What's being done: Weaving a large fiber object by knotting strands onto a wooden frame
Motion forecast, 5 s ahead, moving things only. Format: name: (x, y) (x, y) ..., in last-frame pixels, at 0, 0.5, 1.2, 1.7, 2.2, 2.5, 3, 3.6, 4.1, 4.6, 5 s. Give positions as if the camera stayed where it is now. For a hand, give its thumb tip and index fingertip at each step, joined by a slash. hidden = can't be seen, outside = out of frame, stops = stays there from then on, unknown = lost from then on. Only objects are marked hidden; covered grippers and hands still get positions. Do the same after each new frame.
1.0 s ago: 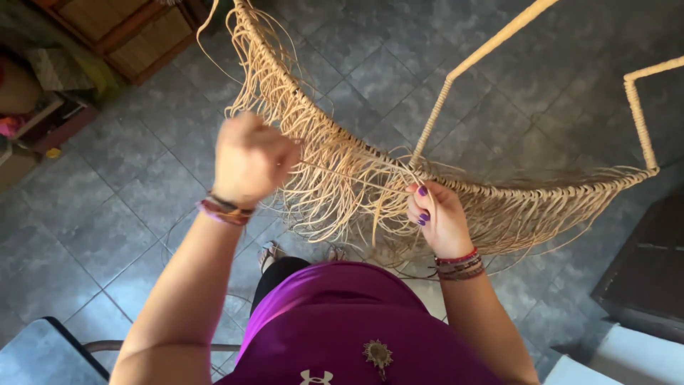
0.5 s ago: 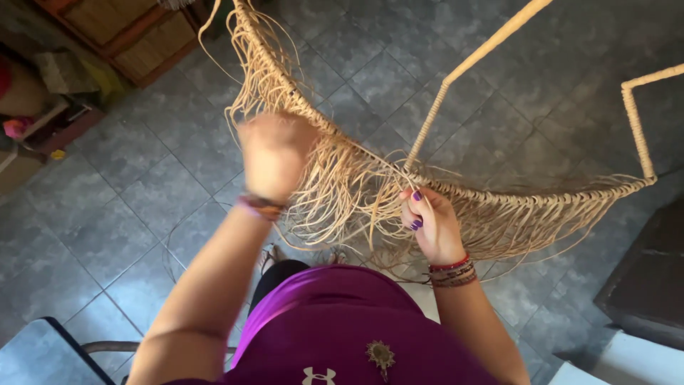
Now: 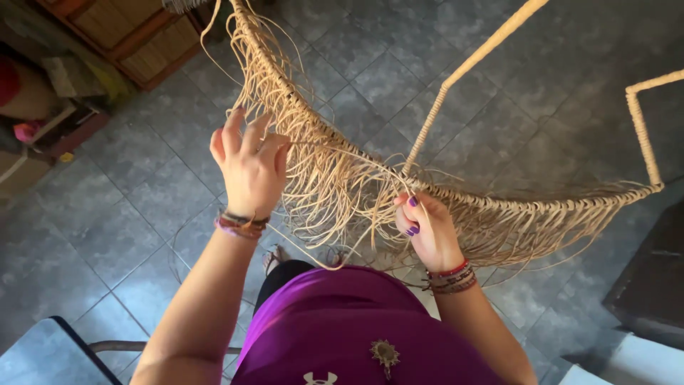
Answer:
curved frame with knotted fiber fringe: (408, 187) (408, 187) (408, 187) (408, 187) (408, 187) (408, 187) (384, 180) (404, 180) (406, 174) (396, 174) (395, 175)
long tan fiber strand: (337, 151) (337, 161) (362, 219) (375, 102) (354, 72) (355, 82) (276, 142) (328, 227) hidden hidden hidden
left hand: (309, 146)/(301, 144) (293, 161)/(294, 142) (387, 207)/(403, 189) (388, 108)/(377, 138) (365, 73)/(362, 102) (376, 115)/(386, 148) (327, 175)/(325, 202) (344, 210)/(358, 208) (338, 123)/(333, 113) (296, 137)/(302, 115) (318, 131)/(314, 114)
right hand: (407, 199)/(393, 200) (407, 200)/(393, 203) (413, 199)/(397, 195) (403, 208)/(398, 203) (388, 213)/(377, 215) (388, 211)/(373, 209) (381, 182)/(378, 156) (406, 189)/(400, 168) (400, 177)/(412, 157) (349, 162)/(365, 157) (350, 157)/(364, 149)

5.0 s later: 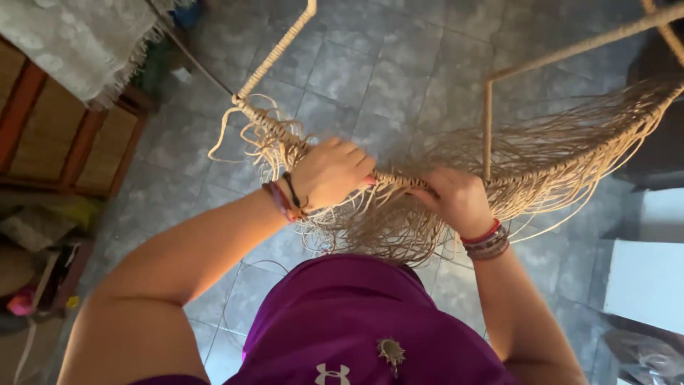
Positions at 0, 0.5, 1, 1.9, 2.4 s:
left hand: (376, 182)/(362, 167) (355, 180)/(333, 166) (366, 181)/(355, 161) (433, 180)/(422, 175) (450, 181)/(433, 178)
right hand: (412, 189)/(422, 175) (415, 195)/(422, 180) (403, 190)/(410, 171) (477, 170)/(480, 145) (455, 185)/(467, 165)

